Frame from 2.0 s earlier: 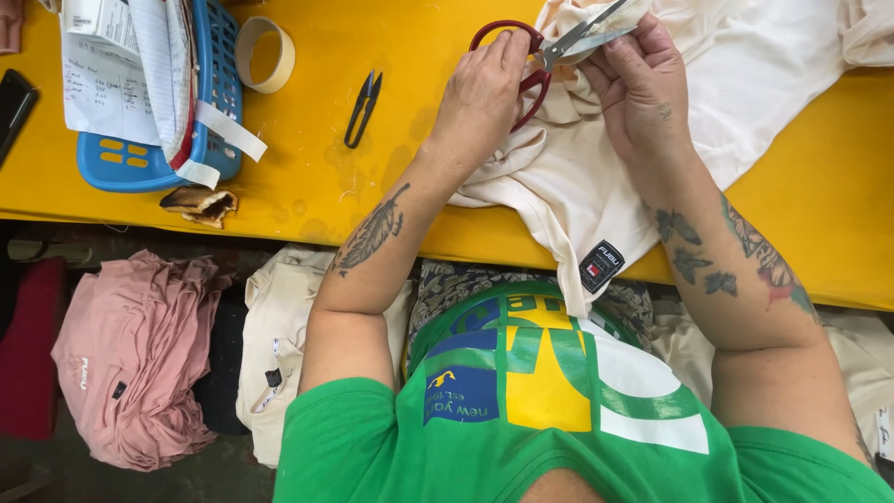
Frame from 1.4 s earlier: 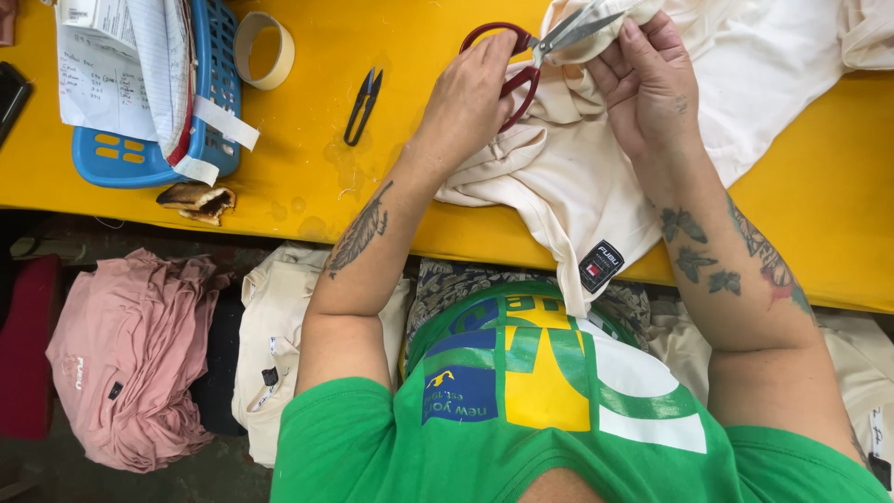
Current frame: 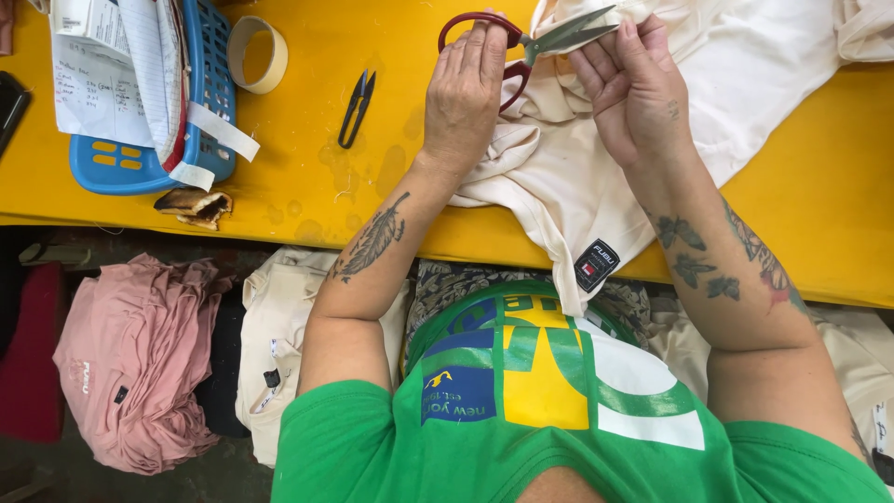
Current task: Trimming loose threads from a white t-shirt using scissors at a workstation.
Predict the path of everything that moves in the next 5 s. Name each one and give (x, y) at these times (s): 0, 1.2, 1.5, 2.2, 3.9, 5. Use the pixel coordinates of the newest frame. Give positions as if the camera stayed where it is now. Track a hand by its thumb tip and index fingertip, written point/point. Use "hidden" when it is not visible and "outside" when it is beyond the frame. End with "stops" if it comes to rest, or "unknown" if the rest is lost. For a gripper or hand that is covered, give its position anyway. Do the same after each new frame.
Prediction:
red-handled scissors: (527, 47) (524, 56) (524, 66) (532, 63) (310, 21) (310, 21)
white t-shirt: (643, 119) (642, 118) (641, 118) (641, 118) (581, 103) (569, 115)
left hand: (492, 55)/(496, 20) (493, 98)/(498, 48) (491, 107)/(500, 63) (497, 106)/(506, 67) unknown
right hand: (622, 22)/(623, 20) (604, 35)/(640, 5) (607, 33)/(643, 2) (601, 33)/outside outside (659, 23)/(652, 32)

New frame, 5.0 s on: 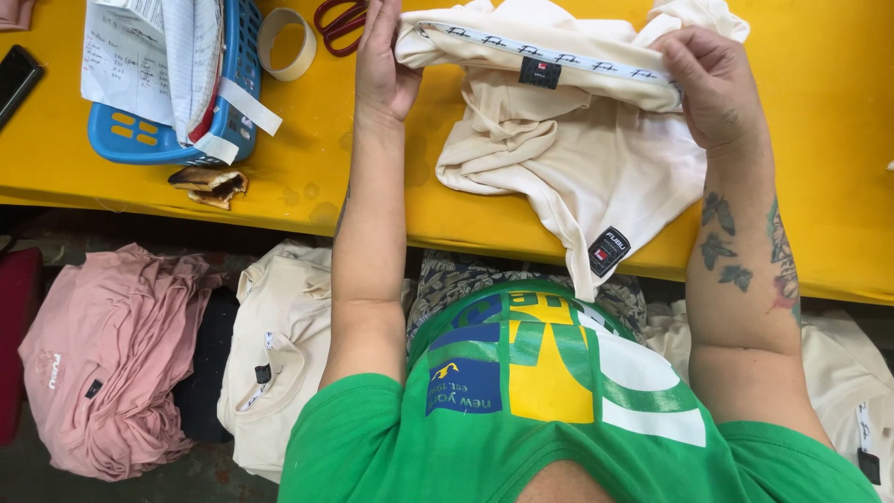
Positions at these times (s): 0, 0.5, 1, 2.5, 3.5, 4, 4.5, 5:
white t-shirt: (580, 126) (575, 130) (587, 134) (596, 135) (595, 137) (583, 140) (585, 136) (593, 136)
black thread snips: (382, 103) (382, 103) (382, 103) (382, 103) (382, 103) (382, 103) (420, 73) (546, 97)
right hand: (663, 49)/(655, 57) (660, 66)/(654, 66) (650, 70)/(636, 45) (580, 90)/(578, 83) (572, 93)/(569, 89) (559, 82)/(555, 77) (569, 80)/(560, 77) (570, 82)/(561, 80)

